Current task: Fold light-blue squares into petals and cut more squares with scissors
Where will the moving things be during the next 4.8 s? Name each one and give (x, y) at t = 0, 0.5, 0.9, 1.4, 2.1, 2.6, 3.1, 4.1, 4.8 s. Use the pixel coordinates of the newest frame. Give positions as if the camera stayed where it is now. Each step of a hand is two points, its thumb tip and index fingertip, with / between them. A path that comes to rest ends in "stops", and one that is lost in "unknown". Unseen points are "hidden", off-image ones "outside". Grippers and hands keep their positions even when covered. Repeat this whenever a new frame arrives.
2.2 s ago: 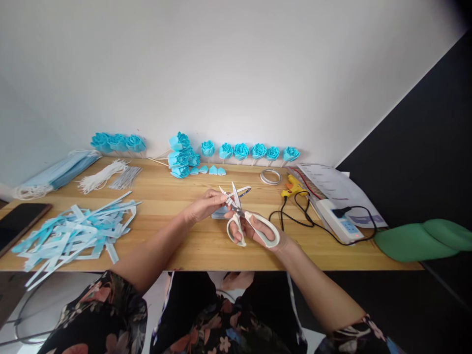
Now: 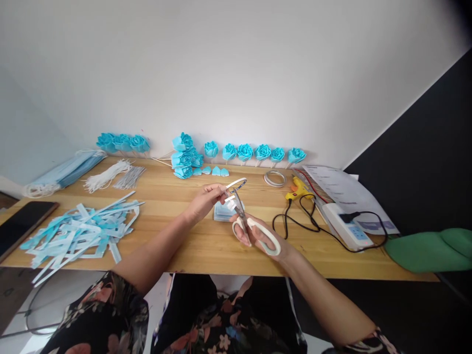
white-handled scissors: (248, 223) (248, 219) (245, 215) (245, 214) (250, 212) (255, 212) (258, 213) (377, 255) (262, 214)
thin white tape roll: (235, 188) (230, 188) (235, 191) (235, 191) (238, 190) (238, 187) (237, 187) hidden (275, 177)
left hand: (227, 187)/(228, 197) (220, 183)/(233, 197) (227, 192)/(231, 207) (223, 186)/(234, 203) (231, 194)/(234, 197) (231, 194)/(236, 197) (231, 194)/(232, 201) unknown
right hand: (254, 228)/(232, 222) (255, 221)/(235, 224) (251, 215)/(231, 219) (251, 214)/(228, 218) (255, 212)/(233, 215) (258, 208)/(238, 217) (258, 209)/(239, 218) (362, 255)/(334, 232) (265, 209)/(259, 214)

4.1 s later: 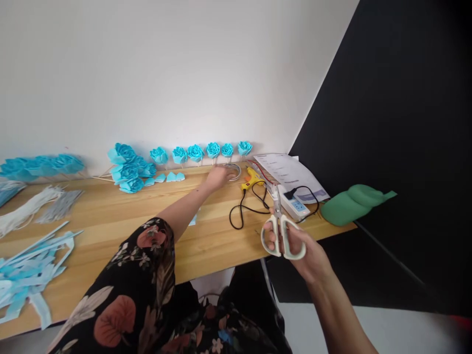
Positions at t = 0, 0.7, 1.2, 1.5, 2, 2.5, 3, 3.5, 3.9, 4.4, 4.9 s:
white-handled scissors: (280, 224) (198, 212) (186, 214) (194, 218) (219, 209) (213, 200) (211, 203) (206, 207) (191, 210) stops
light-blue fabric square: (193, 218) (193, 218) (193, 218) (193, 218) (193, 218) (193, 218) (193, 218) (193, 218) (193, 218) (185, 188) (176, 195)
right hand: (289, 226)/(273, 211) (213, 205)/(212, 211) (213, 209)/(208, 203) (222, 211)/(217, 208) (235, 202)/(233, 202) (227, 193)/(224, 194) (225, 197)/(222, 198) (224, 190)/(221, 192) (198, 212)/(195, 212) (196, 191)/(195, 193) (196, 191)/(189, 187)

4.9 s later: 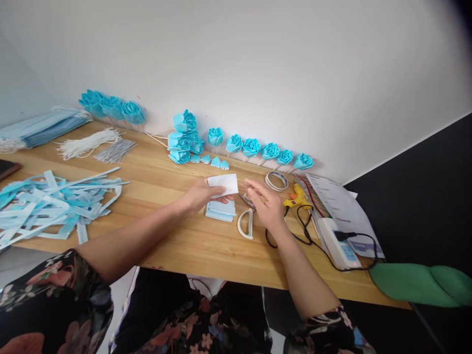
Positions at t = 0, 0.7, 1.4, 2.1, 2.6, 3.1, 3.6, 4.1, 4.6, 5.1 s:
light-blue fabric square: (223, 185) (227, 189) (228, 189) (219, 181) (226, 184) (228, 188) (229, 188) (230, 189) (232, 192) (240, 187)
right hand: (248, 191)/(242, 183) (238, 199)/(236, 200) (247, 191)/(245, 194) (209, 303)/(204, 276) (239, 198)/(237, 189) (239, 198)/(236, 195) (240, 196)/(238, 199) (241, 196)/(239, 189) (237, 199)/(242, 175) (238, 198)/(238, 181)

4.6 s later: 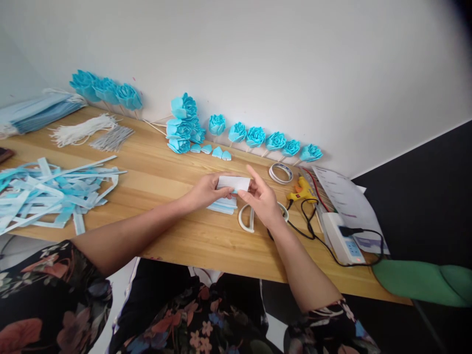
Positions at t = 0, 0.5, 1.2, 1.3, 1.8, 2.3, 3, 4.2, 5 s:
light-blue fabric square: (234, 184) (242, 179) (234, 171) (235, 174) (237, 178) (236, 178) (238, 181) (244, 191) (237, 194)
left hand: (236, 190)/(239, 179) (239, 184)/(240, 176) (233, 174)/(230, 184) (234, 176)/(230, 186) (237, 182)/(231, 191) (236, 185)/(232, 192) (239, 191)/(233, 195) (238, 193)/(230, 206) (238, 187)/(229, 199)
right hand: (239, 191)/(245, 166) (240, 190)/(240, 172) (254, 188)/(258, 162) (252, 190)/(250, 167) (243, 191)/(234, 191) (244, 189)/(240, 189) (241, 189)/(247, 170) (240, 190)/(241, 189) (246, 192)/(239, 187)

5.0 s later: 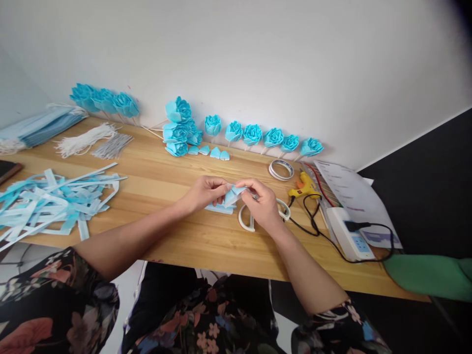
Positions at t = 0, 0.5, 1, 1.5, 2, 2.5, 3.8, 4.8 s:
light-blue fabric square: (235, 194) (235, 192) (237, 189) (239, 185) (237, 189) (235, 188) stops
right hand: (243, 191)/(236, 187) (236, 189)/(234, 177) (237, 189)/(236, 176) (241, 186)/(242, 169) (246, 183)/(241, 171) (237, 189)/(236, 174) (236, 196)/(233, 191) (237, 191)/(237, 178)

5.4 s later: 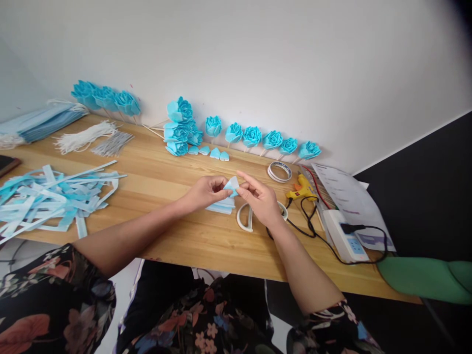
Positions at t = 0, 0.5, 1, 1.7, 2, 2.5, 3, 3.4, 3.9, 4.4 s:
right hand: (238, 190)/(235, 171) (233, 195)/(232, 172) (236, 195)/(232, 173) (238, 189)/(234, 173) (236, 190)/(232, 174) (238, 190)/(235, 190) (241, 190)/(232, 183) (234, 192)/(233, 194) (241, 190)/(226, 187) (246, 187)/(234, 175)

